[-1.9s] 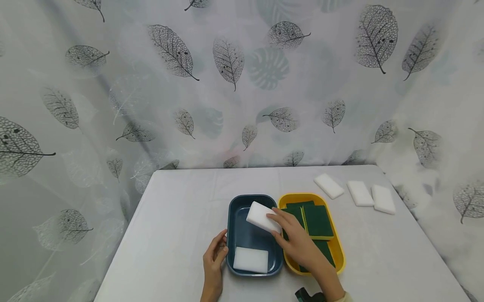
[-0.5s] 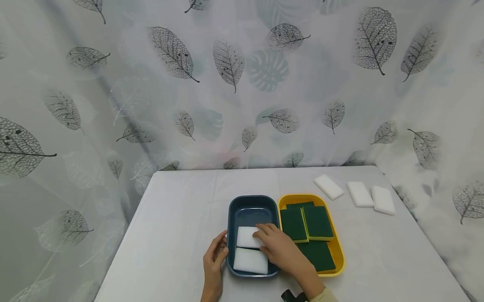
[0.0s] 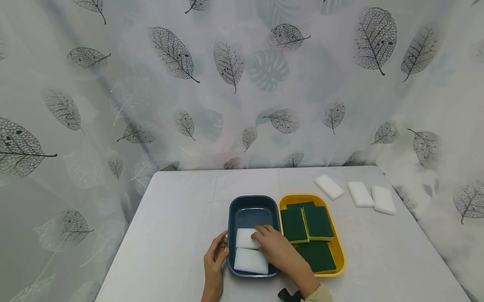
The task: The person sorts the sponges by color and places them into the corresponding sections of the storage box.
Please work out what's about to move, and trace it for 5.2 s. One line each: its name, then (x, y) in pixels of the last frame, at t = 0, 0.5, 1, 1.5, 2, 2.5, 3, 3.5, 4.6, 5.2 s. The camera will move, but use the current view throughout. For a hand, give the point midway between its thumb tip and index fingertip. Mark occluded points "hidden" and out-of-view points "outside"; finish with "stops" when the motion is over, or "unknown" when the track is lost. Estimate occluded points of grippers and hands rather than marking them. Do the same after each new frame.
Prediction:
right hand: (257, 243) (256, 242) (254, 250) (254, 252) (255, 248) (273, 241) (308, 217) (340, 195) (380, 198) (384, 203)

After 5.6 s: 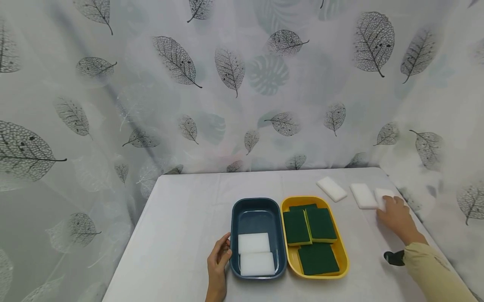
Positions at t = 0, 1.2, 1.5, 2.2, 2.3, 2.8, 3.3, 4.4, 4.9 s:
white sponge: (386, 199) (363, 186) (347, 181) (313, 181) (307, 182) (284, 188) (266, 202) (256, 218) (255, 221)
right hand: (388, 205) (369, 190) (352, 187) (319, 186) (314, 187) (293, 192) (275, 205) (263, 221) (263, 223)

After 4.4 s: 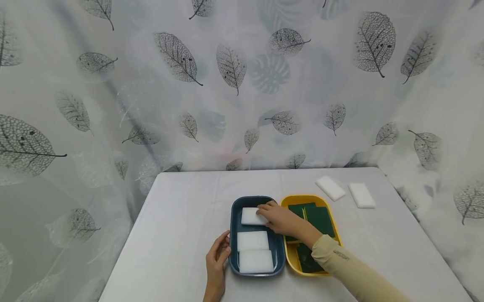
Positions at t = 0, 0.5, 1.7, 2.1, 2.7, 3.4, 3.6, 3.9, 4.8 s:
right hand: (262, 219) (262, 221) (260, 223) (265, 209) (282, 193) (327, 177) (340, 178) (355, 182) (369, 196)

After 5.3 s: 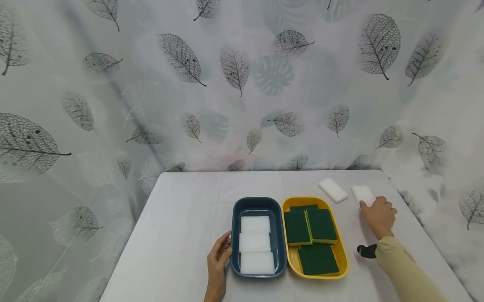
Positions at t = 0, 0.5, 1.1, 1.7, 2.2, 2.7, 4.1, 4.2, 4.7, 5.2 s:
white sponge: (364, 197) (364, 196) (366, 198) (359, 197) (353, 190) (334, 188) (277, 210) (274, 212) (262, 221) (256, 226)
right hand: (376, 203) (374, 202) (375, 201) (366, 205) (362, 188) (343, 186) (286, 205) (284, 207) (272, 216) (264, 221)

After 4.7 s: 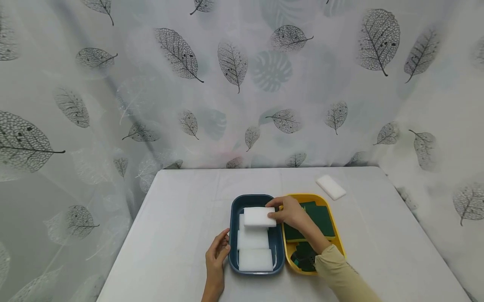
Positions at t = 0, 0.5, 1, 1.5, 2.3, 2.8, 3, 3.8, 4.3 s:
right hand: (269, 212) (261, 217) (261, 219) (262, 220) (259, 214) (278, 197) (288, 192) (321, 186) (331, 193)

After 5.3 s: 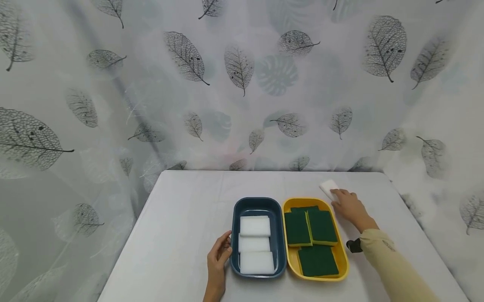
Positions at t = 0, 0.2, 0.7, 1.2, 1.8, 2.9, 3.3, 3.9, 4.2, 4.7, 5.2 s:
white sponge: (331, 190) (330, 190) (330, 190) (329, 189) (332, 185) (305, 193) (299, 198) (280, 212) (271, 225) (258, 243) (253, 246)
right hand: (335, 198) (335, 197) (334, 198) (335, 197) (337, 187) (314, 188) (307, 194) (291, 207) (284, 219) (270, 237) (264, 242)

